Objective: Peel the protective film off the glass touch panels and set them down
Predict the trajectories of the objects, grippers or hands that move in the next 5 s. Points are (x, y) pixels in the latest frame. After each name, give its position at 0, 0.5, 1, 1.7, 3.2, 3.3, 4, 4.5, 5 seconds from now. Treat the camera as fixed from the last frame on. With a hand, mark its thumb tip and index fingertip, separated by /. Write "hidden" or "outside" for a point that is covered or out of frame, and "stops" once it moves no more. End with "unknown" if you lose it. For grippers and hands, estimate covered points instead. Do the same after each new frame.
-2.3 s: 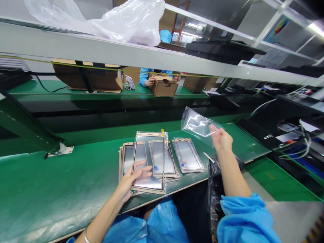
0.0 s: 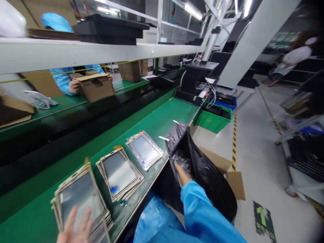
glass touch panel: hidden (99, 240) outside outside outside outside (51, 227) (52, 230) outside
thin beige backing strip: hidden (100, 186) (77, 206) (84, 233) (87, 232) (87, 232) hidden hidden hidden

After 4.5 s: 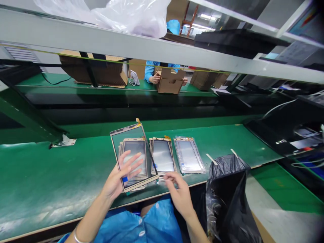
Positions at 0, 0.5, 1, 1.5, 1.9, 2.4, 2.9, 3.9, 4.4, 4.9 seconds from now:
glass touch panel: (134, 156) (123, 158) (115, 161) (122, 162) (128, 166) (125, 160) (145, 179) hidden hidden hidden
thin beige backing strip: (142, 183) (136, 185) (132, 187) (122, 192) (170, 147) hidden hidden hidden hidden hidden
left hand: (132, 165)/(130, 152) (123, 169)/(121, 153) (119, 175)/(119, 159) (124, 167)/(125, 156) (124, 169)/(127, 158) (125, 171)/(124, 158) (126, 170)/(143, 167) unknown
right hand: (172, 179)/(169, 177) (155, 174)/(155, 178) (151, 173)/(152, 178) (128, 183)/(127, 189) (181, 144)/(185, 147) (158, 178)/(158, 181) (167, 155)/(170, 161) unknown

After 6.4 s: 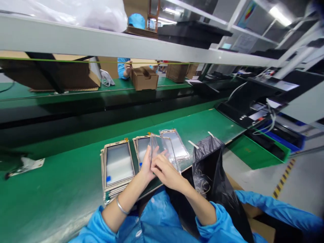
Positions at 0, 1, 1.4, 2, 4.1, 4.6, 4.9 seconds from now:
glass touch panel: (164, 154) (134, 153) (133, 154) (138, 176) (128, 169) (137, 186) (121, 196)
clear protective film: hidden (131, 154) (130, 155) (183, 123) hidden hidden hidden
left hand: (150, 145)/(160, 146) (110, 152)/(124, 145) (110, 153)/(124, 146) (124, 182)/(126, 174) (123, 164)/(126, 159) (129, 186)/(135, 174) (110, 199)/(122, 185)
right hand: (154, 168)/(154, 170) (134, 176)/(124, 172) (131, 177)/(124, 174) (199, 117)/(197, 123) unknown

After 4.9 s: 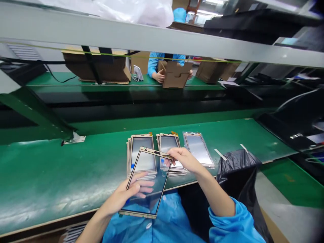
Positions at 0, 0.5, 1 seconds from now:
glass touch panel: (147, 183) (140, 183) (139, 194)
left hand: (141, 183)/(148, 174) (136, 186)/(144, 175) (136, 196)/(146, 185)
right hand: (169, 150)/(167, 161) (163, 155)/(160, 158) (155, 159)/(156, 164)

